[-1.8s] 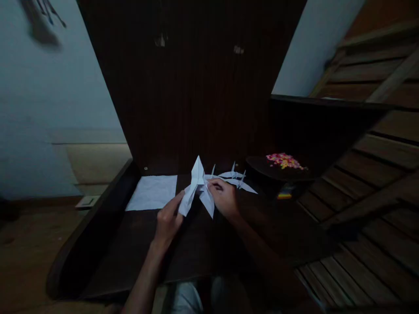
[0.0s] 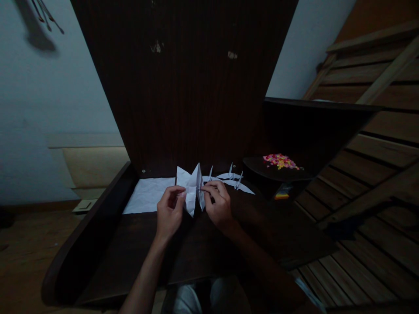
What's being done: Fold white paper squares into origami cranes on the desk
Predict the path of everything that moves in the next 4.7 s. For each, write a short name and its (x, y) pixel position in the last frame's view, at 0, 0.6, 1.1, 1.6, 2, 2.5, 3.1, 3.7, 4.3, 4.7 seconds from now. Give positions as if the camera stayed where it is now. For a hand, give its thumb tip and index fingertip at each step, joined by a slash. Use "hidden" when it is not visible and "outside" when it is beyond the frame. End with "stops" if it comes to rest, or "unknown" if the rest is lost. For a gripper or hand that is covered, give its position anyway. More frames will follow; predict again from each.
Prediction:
white origami paper crane: (192, 188) (191, 189) (195, 192) (189, 188) (161, 183) (152, 193) stops
left hand: (185, 193)/(184, 190) (185, 196)/(189, 194) (187, 198)/(185, 187) (167, 191)/(170, 187) (142, 178)/(143, 175) (151, 221)/(162, 217) (153, 210)/(150, 200) (156, 197)/(156, 186) (161, 201)/(156, 189) (161, 199)/(157, 190)
right hand: (208, 190)/(199, 189) (204, 190)/(201, 192) (204, 193)/(201, 194) (204, 177)/(204, 178) (186, 166)/(185, 168) (177, 184)/(176, 186) (168, 198)/(168, 195) (158, 202)/(158, 192) (166, 195)/(165, 185) (167, 195)/(166, 188)

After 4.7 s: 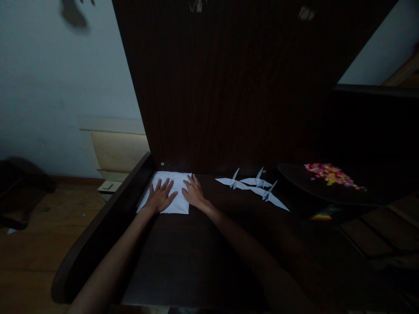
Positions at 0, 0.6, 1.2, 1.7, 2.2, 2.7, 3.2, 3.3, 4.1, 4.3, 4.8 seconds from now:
white origami paper crane: (234, 182) (234, 182) (234, 182) (234, 182) (233, 180) (220, 183) (211, 195) (209, 195) (210, 200) (210, 198) (211, 192)
left hand: (176, 193)/(172, 181) (176, 195)/(173, 179) (180, 192)/(179, 180) (186, 192)/(182, 181) (188, 189)/(182, 176) (206, 195)/(201, 173) (215, 196)/(211, 183) (216, 196)/(210, 185) (217, 206)/(211, 190) (219, 203)/(211, 191) (211, 195)/(203, 182)
right hand: (182, 189)/(182, 182) (174, 190)/(179, 179) (189, 200)/(188, 188) (190, 191)/(187, 186) (230, 184)/(231, 178) (230, 186)/(226, 183) (224, 197)/(219, 189) (221, 198)/(217, 191) (219, 209)/(216, 204) (219, 200)/(217, 202) (219, 199)/(218, 203)

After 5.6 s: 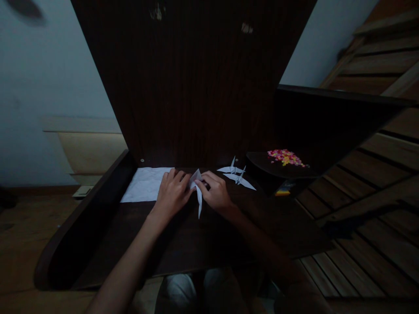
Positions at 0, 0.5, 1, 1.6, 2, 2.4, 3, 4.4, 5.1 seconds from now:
white origami paper crane: (196, 184) (193, 182) (195, 178) (194, 182) (193, 178) (193, 176) (193, 177) (186, 180) (185, 178)
left hand: (193, 187)/(191, 179) (185, 182)/(185, 178) (193, 187)/(191, 189) (191, 181)/(189, 176) (193, 183)/(193, 179) (189, 183)/(190, 175) (182, 180)/(185, 177) (178, 178)/(178, 179) (169, 179)/(166, 180)
right hand: (197, 180)/(196, 184) (195, 177)/(194, 183) (196, 174)/(194, 178) (200, 176)/(199, 174) (202, 177)/(199, 174) (198, 175)/(199, 176) (199, 177)/(200, 170) (186, 182)/(188, 176) (205, 170)/(204, 172)

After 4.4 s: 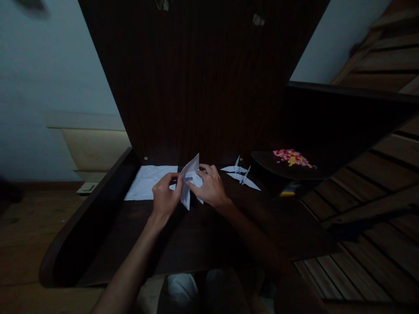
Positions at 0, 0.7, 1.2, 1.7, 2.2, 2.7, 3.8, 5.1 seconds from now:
white origami paper crane: (191, 179) (189, 177) (180, 174) (183, 173) (185, 177) (184, 172) (187, 175) (187, 174)
left hand: (183, 177)/(182, 178) (174, 178)/(170, 179) (167, 178)/(163, 173) (169, 176)/(167, 171) (164, 168)/(159, 166) (182, 180)/(179, 176) (179, 182)/(177, 177) (173, 186)/(176, 180)
right hand: (190, 181)/(192, 175) (210, 169)/(209, 171) (202, 167)/(205, 163) (190, 179)/(193, 176) (195, 180)/(194, 184) (193, 177)/(191, 182) (192, 181)/(187, 180) (187, 177)/(191, 179)

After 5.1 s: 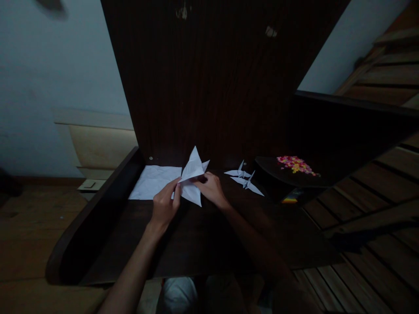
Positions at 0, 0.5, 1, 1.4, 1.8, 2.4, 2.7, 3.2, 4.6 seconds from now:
white origami paper crane: (192, 176) (174, 168) (162, 176) (160, 162) (157, 184) stops
left hand: (180, 187)/(182, 181) (155, 183)/(152, 182) (150, 191)/(145, 193) (144, 186)/(142, 188) (121, 189)/(128, 188) (166, 181)/(160, 172) (167, 185)/(160, 176) (170, 188)/(164, 175) (170, 184)/(163, 173)
right hand: (193, 179)/(196, 181) (192, 180)/(191, 182) (178, 172)/(179, 177) (175, 169)/(176, 174) (181, 186)/(172, 188) (173, 184)/(171, 174) (170, 181)/(170, 175) (168, 181)/(173, 173) (176, 187)/(174, 177)

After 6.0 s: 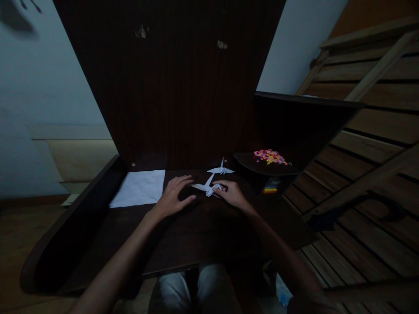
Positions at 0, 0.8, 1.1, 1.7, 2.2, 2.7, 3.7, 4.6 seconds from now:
white origami paper crane: (208, 188) (198, 202) (188, 202) (185, 188) (185, 185) (186, 179) (183, 179) (178, 190)
left hand: (192, 197)/(192, 182) (186, 203)/(190, 201) (190, 212)/(195, 201) (185, 194)/(184, 192) (180, 187)/(184, 185) (182, 192)/(186, 182) (181, 187)/(179, 178) (174, 187)/(172, 186)
right hand: (214, 189)/(212, 185) (199, 185)/(201, 196) (189, 181)/(192, 191) (195, 190)/(192, 191) (191, 185)/(191, 184) (190, 183)/(192, 183) (187, 184)/(183, 186) (189, 207)/(182, 185)

